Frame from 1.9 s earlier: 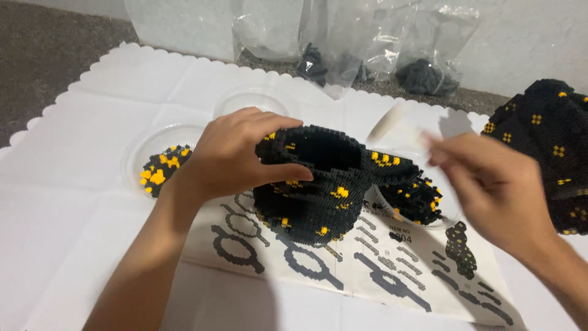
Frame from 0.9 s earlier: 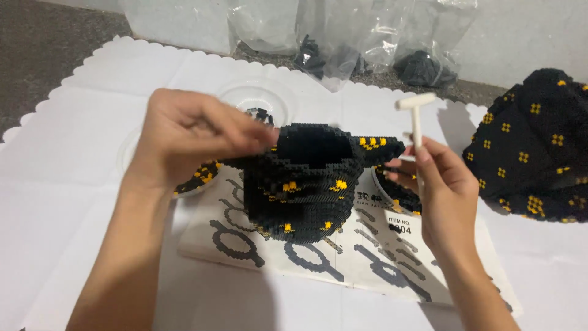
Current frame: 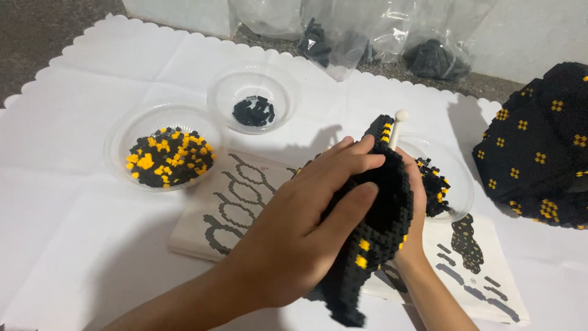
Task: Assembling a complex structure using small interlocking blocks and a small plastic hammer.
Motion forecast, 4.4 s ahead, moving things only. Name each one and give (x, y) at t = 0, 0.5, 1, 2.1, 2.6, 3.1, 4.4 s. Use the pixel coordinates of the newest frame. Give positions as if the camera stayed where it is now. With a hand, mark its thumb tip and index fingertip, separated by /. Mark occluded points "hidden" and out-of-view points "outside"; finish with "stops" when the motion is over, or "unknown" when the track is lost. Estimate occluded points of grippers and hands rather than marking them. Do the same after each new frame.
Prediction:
hollow black and yellow block model with two side arms: (363, 221) (379, 231) (350, 230) (326, 232) stops
small white plastic hammer: (396, 131) (386, 119) (376, 137) hidden hidden hidden hidden
left hand: (365, 201)/(380, 169) (367, 232)/(381, 184) (327, 224)/(354, 181) (366, 154)/(367, 158) (351, 160)/(349, 170) (353, 168)/(356, 167) (353, 162)/(350, 166)
right hand: (374, 192)/(389, 159) (366, 187)/(372, 155) (368, 190)/(368, 156) (368, 176)/(357, 159) (370, 176)/(357, 160) (370, 182)/(361, 179) (369, 180)/(357, 162)

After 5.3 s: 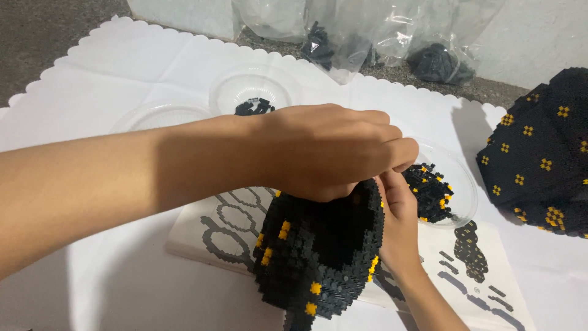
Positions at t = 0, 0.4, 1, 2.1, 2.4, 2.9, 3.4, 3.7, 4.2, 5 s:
hollow black and yellow block model with two side arms: (321, 235) (320, 236) (319, 250) (318, 254) (318, 253) (319, 230) (326, 231) stops
small white plastic hammer: hidden hidden hidden (364, 125) (364, 132) (365, 144) (367, 137) (375, 139) (444, 102) (409, 123)
left hand: (352, 153)/(378, 163) (346, 163)/(347, 165) (365, 171)/(369, 160) (355, 169)/(354, 167) (357, 166)/(360, 160) (334, 187)/(361, 145) (335, 156)/(347, 152) (334, 152)/(349, 146) (330, 147)/(335, 137) (338, 151)/(338, 139)
right hand: (370, 181)/(362, 160) (370, 179)/(359, 159) (370, 190)/(362, 192) (363, 188)/(363, 164) (367, 187)/(359, 170) (370, 173)/(357, 157) (362, 182)/(358, 154) (380, 173)/(372, 156) (468, 146)/(452, 117) (455, 164)/(434, 157)

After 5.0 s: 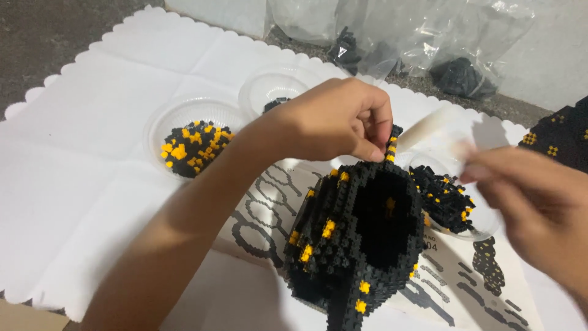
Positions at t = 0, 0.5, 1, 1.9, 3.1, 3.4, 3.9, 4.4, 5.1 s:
hollow black and yellow block model with two side arms: (358, 234) (356, 236) (357, 236) (356, 240) (365, 191) (350, 239) (359, 249) (358, 251) (353, 251)
small white plastic hammer: (443, 138) (445, 118) (449, 115) (442, 167) (401, 180) (406, 182) (464, 162) (454, 159) (435, 167)
left hand: (374, 159)/(376, 148) (375, 158)/(376, 150) (372, 158)/(375, 151) (377, 160)/(378, 152) (406, 280)/(382, 242) (360, 188)/(383, 153) (381, 167)/(386, 169) (389, 167)/(386, 171) (391, 171)/(397, 173)
right hand: (487, 182)/(466, 174) (490, 167)/(468, 139) (490, 168)/(466, 136) (491, 204)/(466, 172) (411, 212)/(402, 191) (416, 213)/(409, 191) (478, 198)/(472, 172) (457, 190)/(452, 169) (442, 199)/(437, 178)

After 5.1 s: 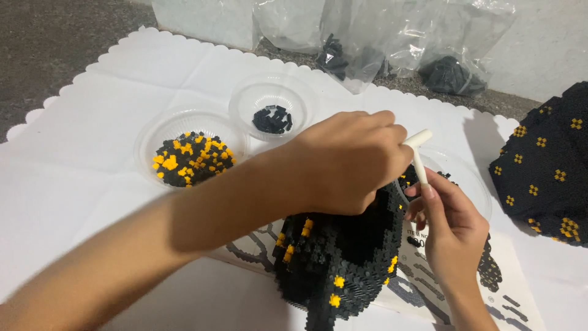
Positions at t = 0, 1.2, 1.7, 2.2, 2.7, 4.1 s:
hollow black and yellow block model with two side arms: (338, 244) (340, 229) (346, 231) (343, 234) (341, 231) (342, 228)
small black block: hidden hidden hidden (382, 120) (385, 163) hidden
left hand: (370, 165)/(375, 167) (370, 170)/(368, 182) (372, 173)/(365, 180) (370, 127)/(389, 123) (370, 166)/(376, 170) (353, 166)/(371, 172)
right hand: (427, 191)/(421, 171) (391, 211)/(387, 195) (397, 216)/(393, 199) stops

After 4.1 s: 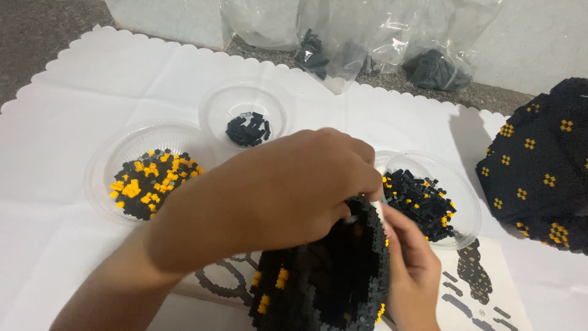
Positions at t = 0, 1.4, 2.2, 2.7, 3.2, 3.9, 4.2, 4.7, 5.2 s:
hollow black and yellow block model with two side arms: (322, 268) (291, 184) (297, 247) (295, 266) (282, 305) (295, 301) stops
small white plastic hammer: hidden (401, 175) (469, 194) (515, 172) (459, 140) (478, 255) (478, 261) (472, 264) (465, 263)
small black block: hidden hidden (393, 208) (405, 208) hidden hidden hidden hidden hidden
left hand: (327, 206)/(350, 212) (258, 141)/(283, 111) (219, 272)/(246, 245) (215, 295)/(249, 273) (374, 267)/(388, 262) (342, 269)/(348, 250) (345, 274)/(353, 264) (343, 275)/(345, 268) (337, 273)/(348, 262)
right hand: (385, 233)/(380, 211) (390, 213)/(367, 189) (401, 209)/(437, 227) (418, 216)/(478, 218) (393, 229)/(448, 199) (385, 265)/(447, 282) (383, 256)/(436, 273) (381, 258)/(430, 279) (379, 256)/(426, 279)

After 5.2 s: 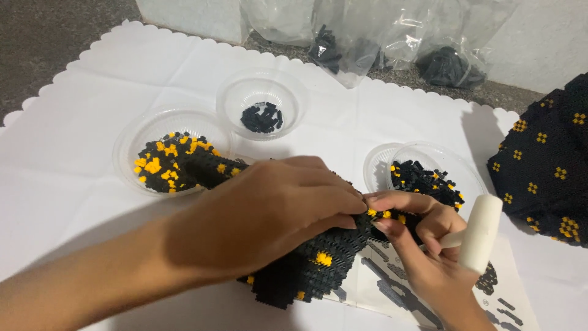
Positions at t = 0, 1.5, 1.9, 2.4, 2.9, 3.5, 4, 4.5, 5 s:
hollow black and yellow block model with two side arms: (303, 252) (351, 226) (336, 223) (330, 204) (335, 195) (332, 199) stops
small white plastic hammer: (467, 236) (509, 246) (482, 211) (416, 195) (375, 208) (364, 200) stops
left hand: (344, 226)/(355, 217) (360, 203)/(379, 202) (327, 208)/(351, 193) (334, 236)/(347, 233) (343, 252)/(347, 244) (349, 252)/(362, 243) (349, 246)/(362, 236) (347, 251)/(359, 244) (350, 249)/(362, 242)
right hand: (386, 230)/(429, 249) (493, 236)/(453, 256) (458, 200)/(430, 220) (374, 249)/(354, 209) (382, 276)/(342, 200) (375, 265)/(337, 196) (376, 265)/(341, 192) (376, 265)/(341, 194) (373, 262)/(341, 197)

